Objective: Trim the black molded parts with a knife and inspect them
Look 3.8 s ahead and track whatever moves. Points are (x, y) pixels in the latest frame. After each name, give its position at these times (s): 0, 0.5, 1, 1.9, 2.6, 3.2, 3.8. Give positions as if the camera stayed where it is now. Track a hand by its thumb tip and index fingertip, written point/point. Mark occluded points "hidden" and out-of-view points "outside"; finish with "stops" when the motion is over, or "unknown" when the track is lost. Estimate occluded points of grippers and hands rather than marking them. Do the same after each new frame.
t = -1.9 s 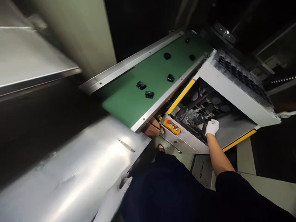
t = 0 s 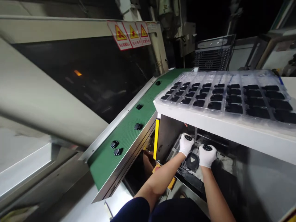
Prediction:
black molded plug housing: (188, 138) (164, 169) outside outside stops
black molded plug housing: (208, 148) (177, 166) (131, 192) outside stops
black molded plug housing: (118, 152) (118, 152) (118, 152) (118, 152) (112, 148) (111, 221) outside
black molded plug housing: (115, 144) (115, 144) (115, 144) (115, 144) (115, 144) (113, 147) (79, 210)
left hand: (193, 138)/(188, 135) (170, 175)/(163, 171) (121, 219)/(112, 221) outside outside (104, 153)/(110, 146) outside/(80, 204)

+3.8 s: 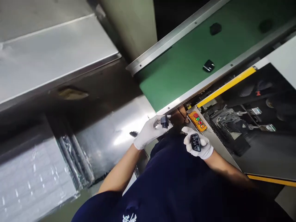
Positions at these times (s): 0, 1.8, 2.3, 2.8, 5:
black molded plug housing: (164, 121) (200, 130) (212, 139) hidden hidden
left hand: (169, 128)/(168, 119) (208, 135)/(208, 131) (212, 138)/(218, 138) (191, 134)/(190, 126) (175, 126)/(173, 132)
right hand: (201, 142)/(182, 130) (261, 132)/(265, 125) (222, 132)/(210, 133) (233, 114)/(228, 113) (185, 136)/(181, 132)

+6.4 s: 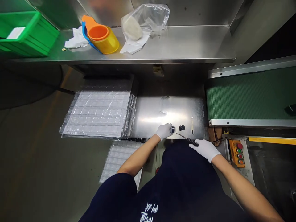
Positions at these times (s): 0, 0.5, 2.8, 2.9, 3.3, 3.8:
black molded plug housing: (172, 129) (170, 132) (162, 127) stops
black-handled screwdriver: (189, 140) (187, 139) (206, 145) (207, 145) (206, 143) (194, 142)
left hand: (173, 132)/(171, 130) (171, 134)/(169, 132) (186, 130)/(182, 128) (188, 129)/(183, 127) (187, 133)/(183, 132) unknown
right hand: (190, 144)/(196, 147) (188, 145)/(194, 148) (209, 150)/(209, 152) (210, 151)/(210, 153) (209, 149)/(209, 151) (197, 146)/(200, 148)

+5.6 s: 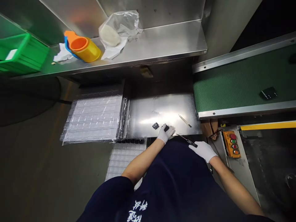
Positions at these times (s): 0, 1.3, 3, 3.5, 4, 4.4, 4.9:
black molded plug housing: (166, 128) (176, 133) (155, 140) (173, 149) (173, 149) (175, 147) (170, 145)
left hand: (166, 124)/(170, 127) (175, 130)/(173, 136) (157, 143)/(159, 153) (167, 148)/(165, 156) (172, 143)/(165, 154) (171, 137)/(166, 150) (167, 134)/(160, 147)
right hand: (190, 146)/(195, 150) (174, 135)/(176, 135) (173, 131)/(174, 146) (168, 157)/(171, 146) (180, 148)/(173, 142) (179, 145)/(173, 140) (173, 144)/(166, 136)

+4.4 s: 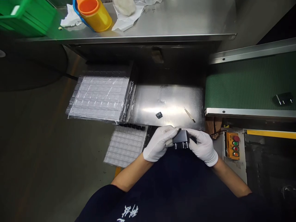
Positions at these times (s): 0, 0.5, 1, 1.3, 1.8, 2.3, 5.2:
black molded plug housing: (181, 139) (177, 136) (184, 136) (179, 136) (178, 132) (184, 143) hidden
left hand: (179, 127)/(171, 140) (176, 124)/(165, 136) (175, 135)/(176, 131) (179, 141)/(173, 143) (181, 137)/(175, 142) (182, 142)/(176, 144) unknown
right hand: (185, 137)/(180, 131) (180, 135)/(175, 125) (176, 143)/(178, 132) (180, 140)/(185, 144) (178, 140)/(177, 138) (176, 148)/(179, 138) unknown

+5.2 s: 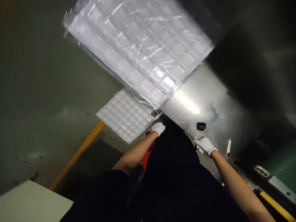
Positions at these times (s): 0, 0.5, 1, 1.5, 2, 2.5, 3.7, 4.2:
black molded plug housing: (201, 126) (202, 125) (211, 143) (249, 211) outside outside outside outside

